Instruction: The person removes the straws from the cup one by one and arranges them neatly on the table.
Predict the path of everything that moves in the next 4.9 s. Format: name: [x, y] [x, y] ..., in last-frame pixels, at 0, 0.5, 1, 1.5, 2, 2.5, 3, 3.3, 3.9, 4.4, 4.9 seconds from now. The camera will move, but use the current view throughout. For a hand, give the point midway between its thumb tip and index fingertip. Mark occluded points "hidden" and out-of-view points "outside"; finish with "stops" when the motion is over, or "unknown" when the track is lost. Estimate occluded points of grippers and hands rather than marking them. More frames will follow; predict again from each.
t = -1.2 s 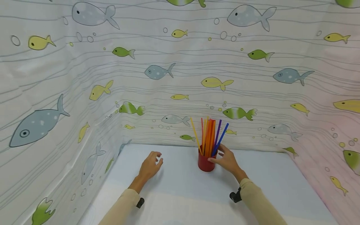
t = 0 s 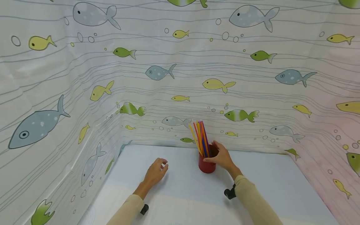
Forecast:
left hand: [164, 165] [164, 165] [163, 166] [165, 164] [170, 161] [174, 158] [187, 145] [193, 143] stops

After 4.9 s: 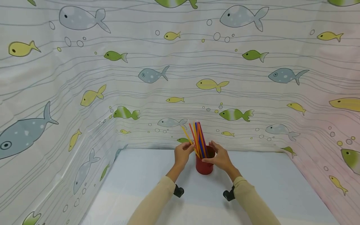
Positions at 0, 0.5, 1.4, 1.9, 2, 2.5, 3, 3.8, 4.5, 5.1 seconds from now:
yellow straw: [194, 148] [192, 142] [179, 131] [177, 140] [176, 143] [175, 154] [176, 164] [179, 175] [180, 177] [179, 179]
left hand: [191, 144] [188, 138] [177, 127] [173, 135] [173, 137] [171, 147] [172, 156] [176, 167] [177, 170] [177, 172]

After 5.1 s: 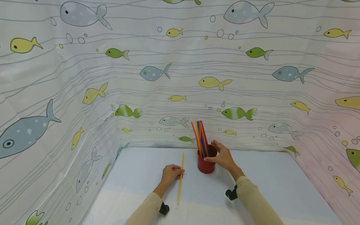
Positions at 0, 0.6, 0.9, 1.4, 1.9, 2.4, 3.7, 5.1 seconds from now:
left hand: [179, 171] [179, 170] [178, 170] [178, 172] [177, 171] [177, 168] [186, 154] [196, 145]

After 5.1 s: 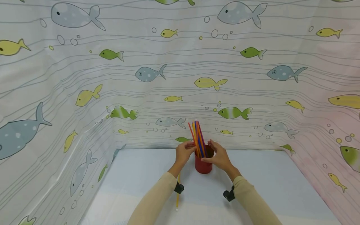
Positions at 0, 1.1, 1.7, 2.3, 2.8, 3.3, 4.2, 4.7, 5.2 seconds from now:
red straw: [196, 146] [191, 139] [186, 131] [179, 128] [176, 138] [174, 151] [173, 171] [173, 176] [174, 178]
left hand: [193, 146] [189, 140] [185, 132] [177, 128] [174, 137] [170, 147] [170, 167] [170, 171] [172, 174]

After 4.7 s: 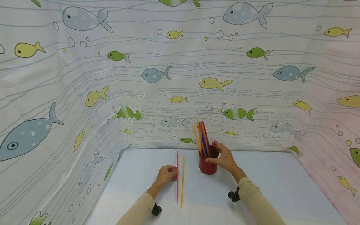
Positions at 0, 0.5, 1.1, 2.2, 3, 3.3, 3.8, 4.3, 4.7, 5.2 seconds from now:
left hand: [174, 171] [176, 174] [177, 174] [178, 170] [189, 152] [192, 147] [193, 144] stops

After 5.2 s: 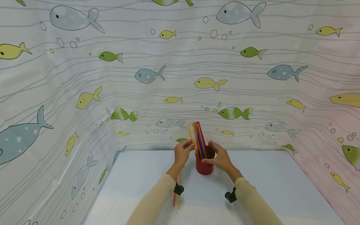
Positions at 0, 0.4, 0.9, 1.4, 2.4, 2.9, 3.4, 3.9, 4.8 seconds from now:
yellow straw: [195, 146] [193, 142] [192, 137] [184, 131] [176, 150] [172, 160] [169, 168] [171, 174] [172, 178]
left hand: [191, 143] [190, 138] [188, 134] [180, 128] [172, 144] [168, 151] [166, 159] [168, 165] [170, 170]

